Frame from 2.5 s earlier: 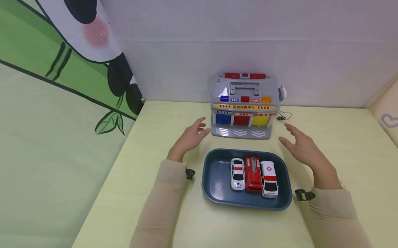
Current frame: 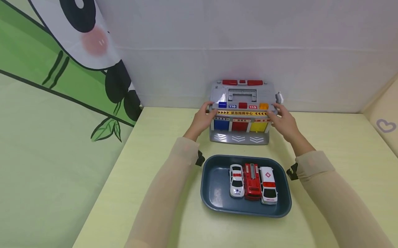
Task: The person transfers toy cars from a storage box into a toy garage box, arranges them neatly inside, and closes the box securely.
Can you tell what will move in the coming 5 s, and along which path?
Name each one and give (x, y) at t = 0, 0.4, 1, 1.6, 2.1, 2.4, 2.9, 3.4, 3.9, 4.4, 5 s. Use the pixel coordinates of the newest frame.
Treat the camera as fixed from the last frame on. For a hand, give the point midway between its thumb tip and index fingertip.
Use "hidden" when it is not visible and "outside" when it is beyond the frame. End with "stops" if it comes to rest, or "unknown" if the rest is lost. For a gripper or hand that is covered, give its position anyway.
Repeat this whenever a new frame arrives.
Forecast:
right hand: (264, 106) (264, 105) (263, 107) (263, 107) (263, 107) (266, 110) (272, 124) (271, 143) (263, 160) (258, 173) (257, 177)

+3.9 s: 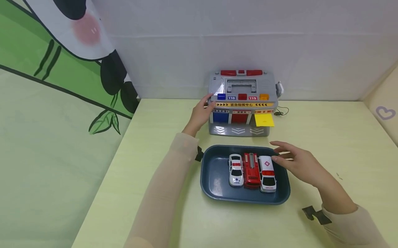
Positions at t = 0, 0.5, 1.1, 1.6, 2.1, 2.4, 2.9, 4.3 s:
white toy ambulance: (267, 174) (267, 174) (267, 173) (267, 173) (266, 173) (266, 173) (266, 172) (267, 161)
right hand: (264, 150) (260, 162) (259, 167) (257, 168) (256, 168) (257, 168) (257, 168) (260, 154)

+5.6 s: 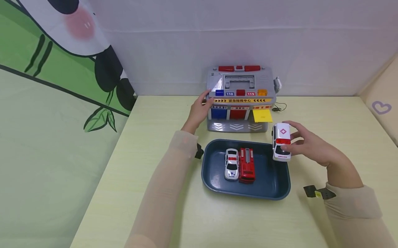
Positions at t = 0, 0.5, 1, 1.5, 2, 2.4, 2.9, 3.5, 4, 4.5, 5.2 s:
white toy ambulance: (282, 142) (286, 136) (287, 130) (279, 129) (270, 130) (264, 131) (259, 130) (258, 130) (258, 128) (258, 128) (257, 125)
right hand: (276, 134) (281, 129) (281, 123) (275, 124) (265, 124) (258, 124) (254, 123) (255, 124) (256, 122) (256, 122) (255, 128)

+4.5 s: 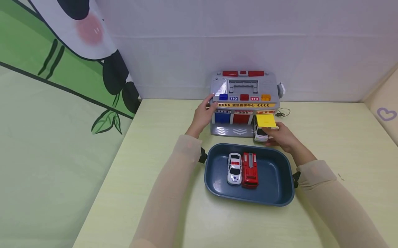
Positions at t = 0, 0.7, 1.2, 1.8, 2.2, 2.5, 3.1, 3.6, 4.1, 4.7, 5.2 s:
right hand: (260, 126) (259, 132) (258, 132) (261, 128) (266, 118) (269, 115) (266, 113) (263, 110) stops

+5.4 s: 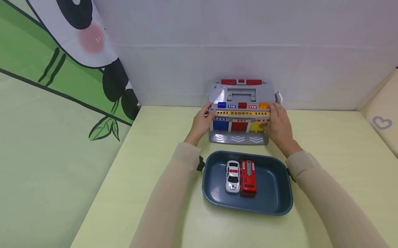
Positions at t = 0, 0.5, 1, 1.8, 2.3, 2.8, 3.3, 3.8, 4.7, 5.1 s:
right hand: (259, 115) (258, 116) (252, 114) (248, 107) (246, 107) (247, 107) (248, 109) (249, 110) (253, 116) (253, 115)

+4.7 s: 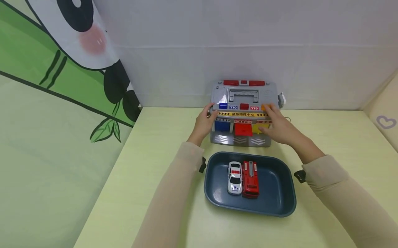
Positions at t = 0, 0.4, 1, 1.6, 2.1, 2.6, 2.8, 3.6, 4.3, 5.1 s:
red toy fire truck: (251, 179) (251, 179) (251, 179) (251, 179) (251, 179) (251, 179) (250, 178) (250, 178) (252, 177) (265, 159)
right hand: (254, 116) (255, 116) (256, 127) (254, 150) (251, 163) (247, 173) (246, 175) (243, 175) (245, 175) (261, 154)

